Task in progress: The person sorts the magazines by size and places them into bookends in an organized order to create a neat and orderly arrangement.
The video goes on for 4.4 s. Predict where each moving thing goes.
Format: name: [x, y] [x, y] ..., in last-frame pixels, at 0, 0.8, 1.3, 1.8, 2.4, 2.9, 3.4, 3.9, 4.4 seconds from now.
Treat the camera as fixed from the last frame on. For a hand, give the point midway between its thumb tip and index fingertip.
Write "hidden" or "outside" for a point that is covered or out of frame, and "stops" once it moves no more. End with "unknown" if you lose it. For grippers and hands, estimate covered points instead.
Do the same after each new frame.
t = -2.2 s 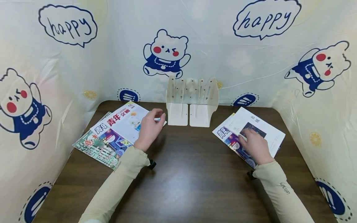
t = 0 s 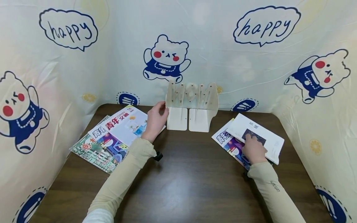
white book with dark cover picture: [255, 138] [256, 141] [254, 141] [251, 132] [252, 129] [249, 131] [242, 130] [233, 129] [225, 123]
right hand: [241, 142] [242, 143] [244, 143] [248, 139] [250, 139] [248, 141] [242, 142] [233, 141] [225, 133]

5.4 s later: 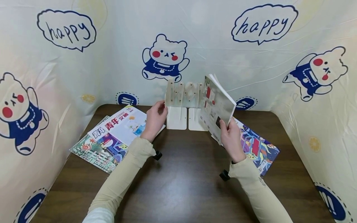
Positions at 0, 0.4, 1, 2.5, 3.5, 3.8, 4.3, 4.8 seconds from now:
white book with dark cover picture: [216, 109] [212, 105] [207, 104] [204, 101] stops
right hand: [216, 117] [211, 111] [204, 110] [195, 111] [194, 111] [195, 113] [200, 119] [213, 133]

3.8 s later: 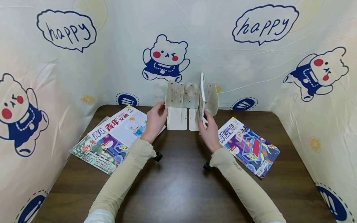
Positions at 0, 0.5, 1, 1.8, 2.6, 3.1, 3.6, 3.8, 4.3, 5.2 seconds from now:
right hand: [196, 113] [201, 120] [214, 134] [226, 144] [228, 148] [228, 148] [229, 150] [229, 150] [233, 149] [237, 145]

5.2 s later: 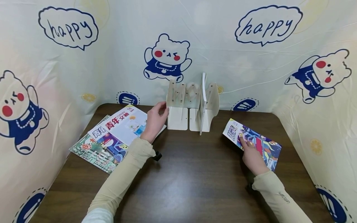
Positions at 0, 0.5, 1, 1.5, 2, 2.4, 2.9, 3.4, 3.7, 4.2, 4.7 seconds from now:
purple illustrated magazine with yellow back: [252, 144] [254, 143] [252, 137] [254, 129] [255, 134] [252, 135] [248, 134] [237, 134] [231, 134] [219, 132] [208, 128]
right hand: [237, 146] [241, 145] [246, 142] [252, 140] [252, 141] [248, 143] [243, 146] [232, 146] [226, 147] [215, 145] [204, 140]

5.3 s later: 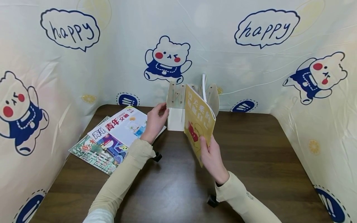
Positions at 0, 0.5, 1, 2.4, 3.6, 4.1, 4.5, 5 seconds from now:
purple illustrated magazine with yellow back: [199, 123] [195, 115] [193, 105] [187, 102] stops
right hand: [194, 133] [191, 124] [189, 115] [182, 108] stops

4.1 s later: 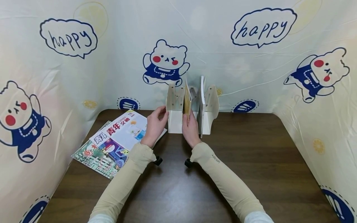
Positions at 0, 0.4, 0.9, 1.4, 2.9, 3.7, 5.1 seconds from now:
left hand: [163, 108] [163, 108] [163, 109] [163, 109] [163, 128] [164, 139] [164, 145]
right hand: [179, 111] [178, 110] [180, 112] [181, 111] [195, 134] [209, 138] [211, 108]

